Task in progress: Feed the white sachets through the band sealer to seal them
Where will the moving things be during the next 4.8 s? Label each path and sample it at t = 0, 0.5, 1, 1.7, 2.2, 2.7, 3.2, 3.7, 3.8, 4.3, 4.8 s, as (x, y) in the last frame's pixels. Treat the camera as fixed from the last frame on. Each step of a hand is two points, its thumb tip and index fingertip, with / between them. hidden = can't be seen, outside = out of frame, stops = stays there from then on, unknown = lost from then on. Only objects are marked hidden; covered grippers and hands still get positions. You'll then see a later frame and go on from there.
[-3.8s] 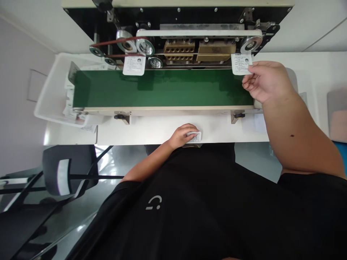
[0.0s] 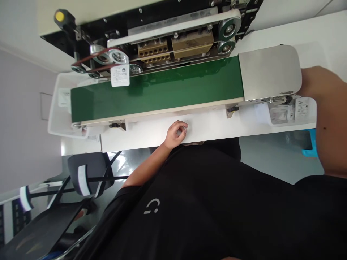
bunch of white sachets: hidden hidden hidden (276, 114) (247, 118) (219, 121) (191, 125) (190, 123) (190, 125) (190, 126) (185, 124)
left hand: (186, 130)/(187, 127) (187, 130)/(188, 128) (188, 130)/(189, 129) (188, 131)/(188, 130) (188, 131)/(188, 131) (191, 137)/(192, 130) (188, 129)/(184, 121) (187, 129)/(183, 121) (187, 130)/(184, 122) (192, 136)/(187, 126) (188, 131)/(183, 124)

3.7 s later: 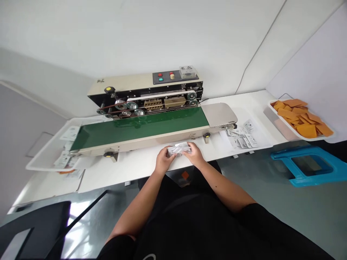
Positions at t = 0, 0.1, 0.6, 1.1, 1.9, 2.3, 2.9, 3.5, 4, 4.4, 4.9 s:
white sachet: hidden hidden hidden (188, 147) (220, 131) (212, 123) (203, 105) (184, 107) (167, 109) stops
right hand: (181, 152)/(184, 146) (182, 153)/(183, 148) (184, 152)/(185, 149) (191, 147)/(192, 141) (223, 137)/(227, 137) (214, 128)/(218, 124) (207, 110)/(210, 106) (191, 110)/(196, 109) (184, 154)/(182, 151) (187, 149)/(187, 151) (183, 152)/(184, 148)

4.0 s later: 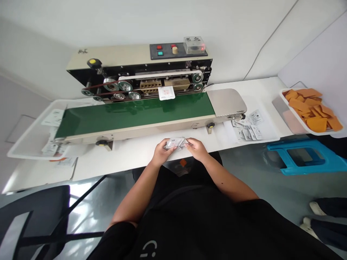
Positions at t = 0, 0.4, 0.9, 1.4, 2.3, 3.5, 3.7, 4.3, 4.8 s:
white sachet: hidden hidden hidden (198, 125) (183, 93) (127, 108) stops
white sachet: hidden hidden hidden hidden hidden (197, 129) (207, 104) (198, 90) (178, 95)
right hand: (185, 144)/(182, 141) (188, 139)/(188, 141) (184, 143)/(185, 139) (204, 124)/(207, 120) (190, 91)/(194, 94) (198, 127)/(195, 124) (206, 106)/(205, 102) (202, 92)/(202, 92) (191, 124)/(190, 119)

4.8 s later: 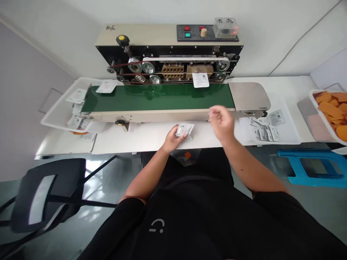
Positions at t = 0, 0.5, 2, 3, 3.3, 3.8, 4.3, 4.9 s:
bunch of white sachets: (184, 130) (184, 129) (178, 124) (177, 124) (176, 124) (175, 124) (177, 124) (184, 126)
white sachet: hidden hidden (248, 72) (198, 80) stops
white sachet: hidden hidden (187, 130) (187, 130) (187, 131) (236, 84) (222, 79) (198, 78)
left hand: (187, 135)/(184, 130) (186, 133)/(183, 128) (181, 128)/(178, 124) (180, 129)/(177, 124) (180, 129)/(176, 124) (179, 129)/(176, 124) (180, 129)/(177, 125) (183, 130)/(184, 129)
right hand: (209, 113)/(209, 108) (188, 137)/(188, 137) (249, 85)/(255, 83) (200, 124)/(200, 121) (189, 134)/(189, 135) (237, 95)/(236, 94) (225, 85)/(227, 83) (192, 129)/(192, 128)

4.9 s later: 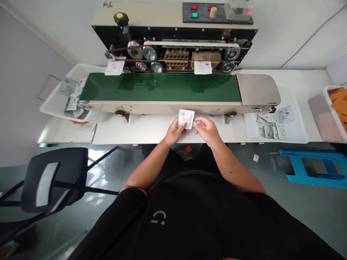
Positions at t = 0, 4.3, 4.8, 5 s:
left hand: (184, 123)/(185, 122) (189, 130)/(188, 129) stops

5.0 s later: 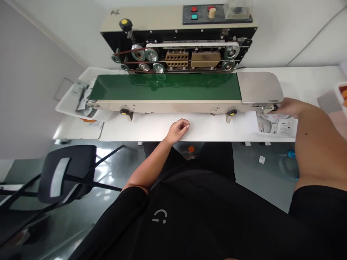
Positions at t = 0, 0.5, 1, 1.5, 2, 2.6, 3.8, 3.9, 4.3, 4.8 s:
bunch of white sachets: hidden (321, 85) (198, 123) (195, 122) (192, 122) (187, 122) stops
white sachet: hidden hidden hidden hidden hidden (198, 124) (252, 67) (258, 64) (238, 64) (216, 64)
left hand: (189, 127)/(189, 126) (189, 127)/(189, 126) (193, 132)/(191, 120) (193, 129)/(192, 122) (191, 127)/(189, 121) (186, 123)/(185, 120) stops

